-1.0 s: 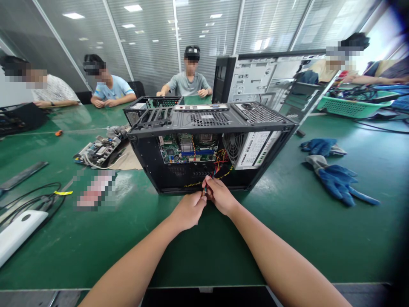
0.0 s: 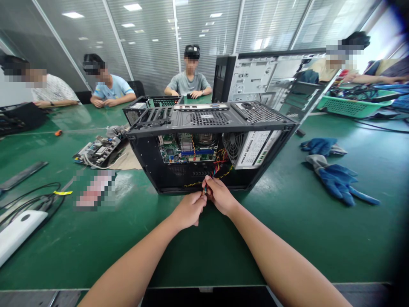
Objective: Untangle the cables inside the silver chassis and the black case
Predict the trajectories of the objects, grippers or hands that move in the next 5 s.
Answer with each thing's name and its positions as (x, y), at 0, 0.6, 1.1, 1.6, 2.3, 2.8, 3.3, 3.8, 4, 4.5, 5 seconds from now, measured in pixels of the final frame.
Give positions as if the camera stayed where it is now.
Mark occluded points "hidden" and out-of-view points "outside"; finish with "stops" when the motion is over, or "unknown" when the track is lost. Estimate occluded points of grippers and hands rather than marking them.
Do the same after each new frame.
small black-handled cutters: (204, 194) (204, 194) (204, 194) (198, 201) (200, 201) (203, 195) (201, 200) (203, 195) stops

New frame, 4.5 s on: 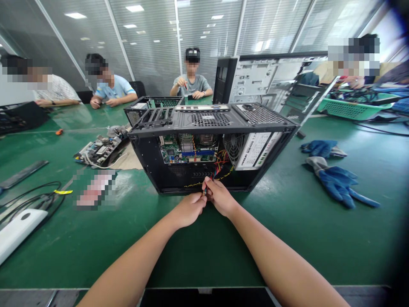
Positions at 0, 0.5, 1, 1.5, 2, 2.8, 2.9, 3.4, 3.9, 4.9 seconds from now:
small black-handled cutters: (204, 196) (204, 196) (204, 195) (205, 195) (204, 196) (197, 202) (197, 202) (203, 192) (199, 202) (204, 193)

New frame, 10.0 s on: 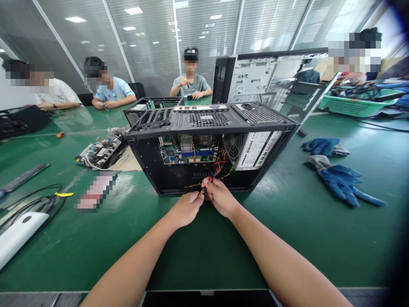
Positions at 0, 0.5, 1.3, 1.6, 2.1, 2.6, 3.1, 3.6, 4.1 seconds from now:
small black-handled cutters: (202, 193) (202, 193) (203, 194) (201, 199) (203, 194) (199, 197) (194, 200) (196, 200) (204, 193)

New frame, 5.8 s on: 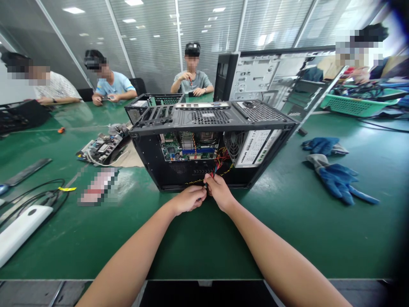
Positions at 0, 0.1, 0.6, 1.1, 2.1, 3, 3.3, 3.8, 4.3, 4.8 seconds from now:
small black-handled cutters: (204, 190) (203, 191) (195, 194) (202, 187) stops

